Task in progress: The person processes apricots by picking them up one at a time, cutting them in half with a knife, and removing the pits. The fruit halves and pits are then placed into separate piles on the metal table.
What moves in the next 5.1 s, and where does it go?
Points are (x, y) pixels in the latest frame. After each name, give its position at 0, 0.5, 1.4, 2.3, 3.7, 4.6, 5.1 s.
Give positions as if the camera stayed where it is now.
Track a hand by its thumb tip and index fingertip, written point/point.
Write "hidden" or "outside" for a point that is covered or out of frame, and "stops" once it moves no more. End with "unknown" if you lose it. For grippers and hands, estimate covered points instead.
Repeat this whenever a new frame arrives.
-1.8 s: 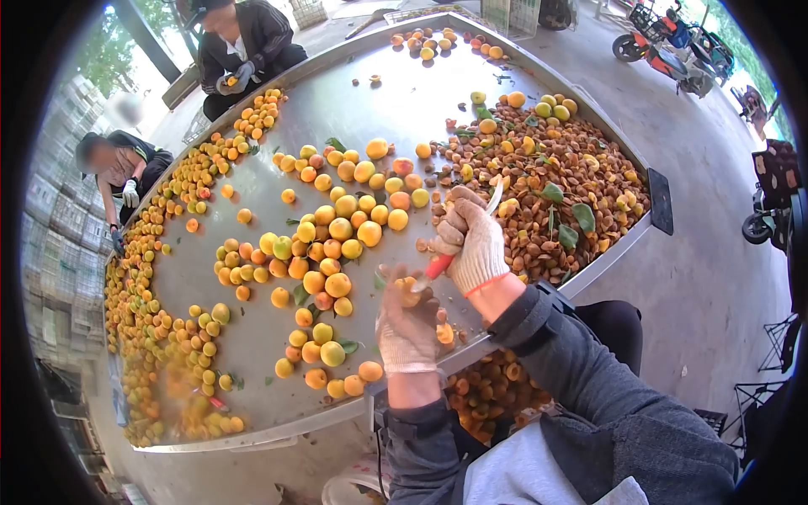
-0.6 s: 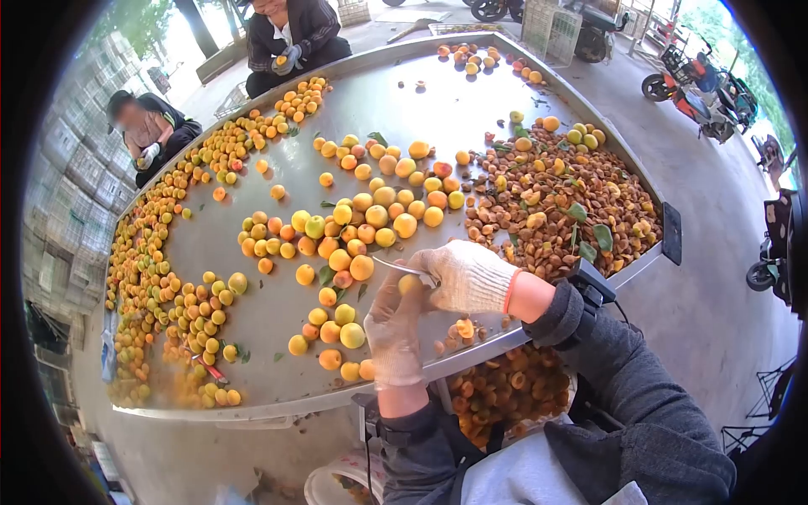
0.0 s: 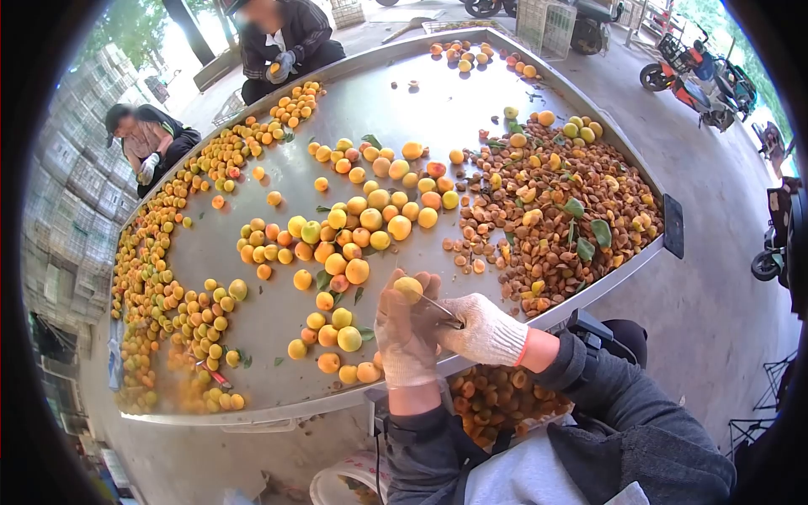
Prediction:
knife with red handle: (452, 319) (452, 296) (488, 260) (507, 220) (445, 235) (418, 253) (448, 292)
small yellow apricot: (408, 289) (428, 292) (416, 273) (446, 285) (495, 375) hidden hidden
large orange apricot: (357, 270) (357, 270) (357, 270) (357, 270) (357, 270) (392, 271) (399, 271)
left hand: (389, 292)/(400, 274) (438, 292)/(423, 273) (412, 273)/(401, 247) (439, 281)/(437, 262) (488, 384)/(504, 343) (384, 277)/(386, 258) (386, 273)/(383, 241)
right hand: (440, 335)/(423, 326) (447, 327)/(434, 330) (468, 284)/(454, 284) (463, 221)/(454, 210) (424, 247)/(428, 236) (408, 275)/(397, 236) (440, 300)/(425, 293)

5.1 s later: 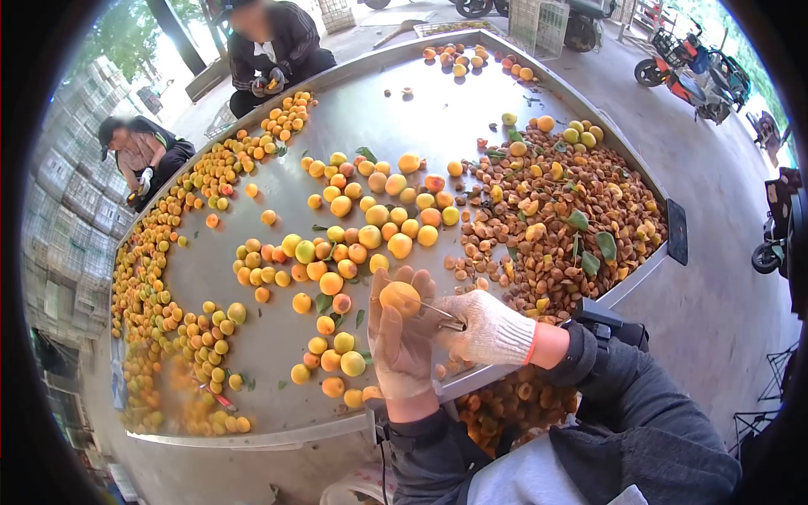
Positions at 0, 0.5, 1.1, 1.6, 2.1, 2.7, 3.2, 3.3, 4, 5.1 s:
knife with red handle: (452, 323) (457, 322) (463, 320) (524, 290) (540, 297) (558, 264) (503, 259) (511, 254) (512, 250) (460, 269)
large orange apricot: (400, 299) (415, 304) (435, 308) (449, 297) (447, 313) (472, 318) (462, 328) (458, 320) (460, 321) (458, 307)
left hand: (388, 308)/(383, 271) (430, 316)/(383, 268) (457, 311)/(427, 288) (459, 308)/(433, 279) (435, 311)/(441, 285) (452, 308)/(463, 294) (439, 306)/(457, 297) (432, 303)/(443, 291) (432, 303)/(447, 293) (444, 299)/(436, 282)
right hand: (445, 333)/(429, 324) (447, 336)/(435, 330) (449, 334)/(444, 329) (496, 310)/(486, 294) (527, 324)/(509, 328) (516, 254)/(507, 239) (490, 232)/(491, 218) (500, 224)/(500, 211) (489, 232)/(485, 221) (468, 276)/(456, 258)

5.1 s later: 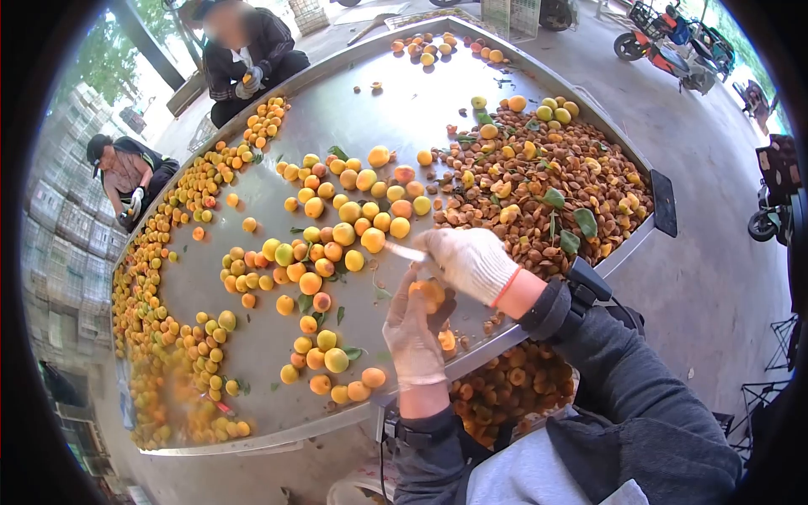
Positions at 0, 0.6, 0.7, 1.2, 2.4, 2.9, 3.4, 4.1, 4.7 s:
knife with red handle: (427, 259) (362, 259) (355, 263) (411, 262) (430, 317) (427, 301) (468, 278) (531, 229) (464, 218)
yellow apricot: (355, 260) (352, 260) (348, 268) (360, 288) (386, 293) (405, 300) (419, 296) (420, 300) (424, 310)
left hand: (410, 290)/(403, 273) (341, 319)/(342, 299) (331, 322)/(331, 302) (349, 302)/(351, 279) (358, 298)/(379, 273) (427, 306)/(397, 272) (435, 303)/(403, 266) (398, 293)/(415, 272) (400, 294)/(419, 285)
right hand: (436, 265)/(423, 248) (360, 264)/(357, 254) (356, 273)/(355, 261) (386, 298)/(387, 283) (421, 331)/(407, 317) (423, 335)/(416, 335) (448, 299)/(438, 284) (495, 240)/(482, 234) (429, 219)/(422, 208)

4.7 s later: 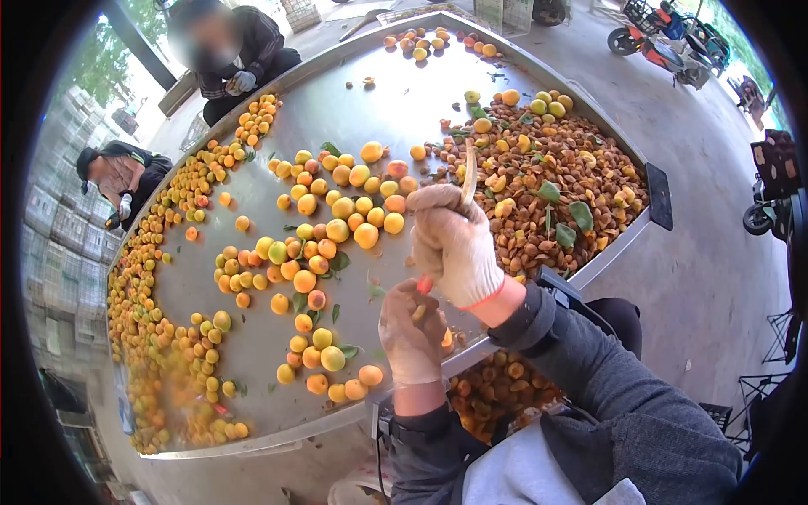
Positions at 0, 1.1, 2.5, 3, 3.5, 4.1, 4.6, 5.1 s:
knife with red handle: (460, 212) (389, 234) (476, 235) (442, 314) (436, 302) (451, 302) (468, 264) (506, 282)
yellow-orange apricot: (394, 222) (389, 233) (379, 283) (390, 292) (405, 292) (426, 284) (433, 279) (400, 294)
left hand: (395, 290)/(415, 281) (379, 298)/(385, 282) (364, 295)/(368, 269) (376, 301)/(379, 266) (428, 294)/(392, 263) (439, 292)/(411, 265) (432, 286)/(408, 259) (371, 283)/(394, 263)
right hand: (425, 214)/(417, 203) (398, 230)/(392, 222) (454, 270)/(439, 264) (433, 324)/(416, 311) (428, 317)/(426, 316) (437, 309)/(433, 308) (452, 284)/(448, 258) (484, 297)/(468, 296)

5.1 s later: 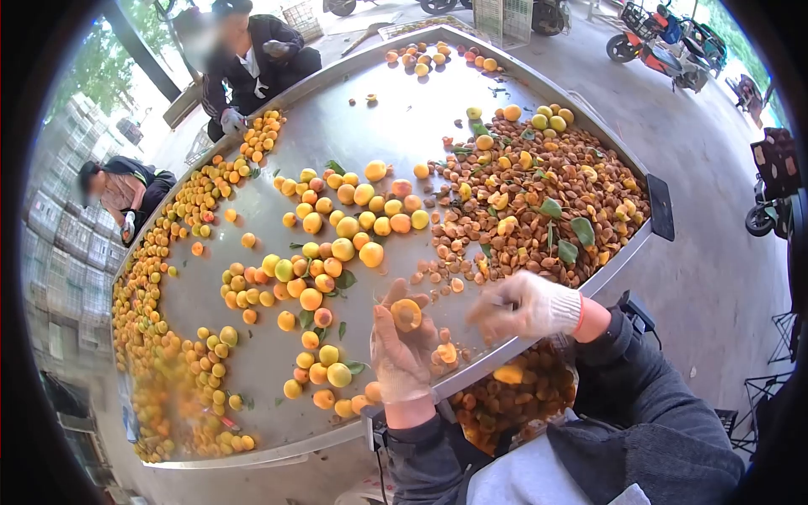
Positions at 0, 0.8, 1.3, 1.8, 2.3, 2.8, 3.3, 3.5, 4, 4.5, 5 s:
knife with red handle: (508, 303) (465, 231) (469, 241) (434, 263) (419, 246) (382, 264) (437, 328) (435, 334) (430, 319) (500, 289) (460, 287)
yellow-orange apricot: (405, 314) (421, 317) (410, 310) (403, 305) (435, 337) hidden hidden hidden hidden hidden hidden
large orange apricot: (371, 254) (371, 254) (371, 254) (371, 254) (371, 254) (359, 280) (380, 309) (385, 312) (403, 309) (413, 308) (406, 324)
left hand: (376, 304)/(399, 284) (405, 299)/(421, 295) (399, 300)/(410, 282) (393, 299)/(393, 286) (429, 327)/(439, 311) (339, 311)/(361, 292) (364, 316)/(370, 291) (378, 317)/(372, 295) (421, 312)/(390, 288) (433, 314)/(390, 279) (414, 320)/(381, 286)
right hand: (486, 318)/(471, 316) (434, 229)/(426, 218) (455, 211)/(453, 199) (436, 274)/(427, 266) (400, 266)/(402, 266) (367, 296)/(361, 266) (427, 342)/(413, 338) (423, 345)/(410, 340) (418, 346)/(417, 348) (464, 317)/(457, 304) (429, 317)/(422, 305)

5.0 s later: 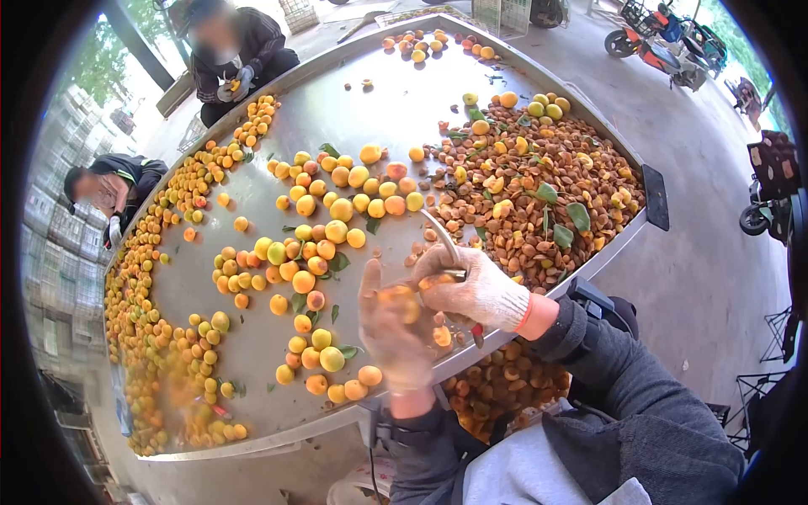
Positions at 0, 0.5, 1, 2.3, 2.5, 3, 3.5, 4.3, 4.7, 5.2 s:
knife with red handle: (457, 265) (528, 229) (462, 208) (457, 242) (467, 228) (453, 183) (422, 215) (458, 310) (451, 307) (443, 300)
large orange apricot: (401, 302) (407, 305) (431, 311) (423, 315) (400, 303) (486, 363) hidden hidden hidden hidden
yellow-green apricot: (414, 201) (414, 201) (414, 201) (414, 201) (414, 201) (414, 201) (404, 236) (411, 291) (422, 292) (422, 292)
left hand: (410, 298)/(377, 264) (371, 285)/(393, 264) (405, 280)/(408, 264) (426, 293)/(414, 273) (383, 286)/(383, 270) (447, 321)/(471, 297) (388, 289)/(378, 267) (415, 304)/(400, 269) (433, 303)/(407, 270) (431, 299)/(408, 272)
right hand: (425, 295)/(418, 283) (478, 240)/(463, 228) (423, 222)/(410, 217) (443, 214)/(448, 203) (435, 238)/(421, 225) (439, 198)/(441, 186) (403, 234)/(406, 235) (447, 322)/(431, 317) (442, 314)/(429, 304) (437, 331)/(427, 337)

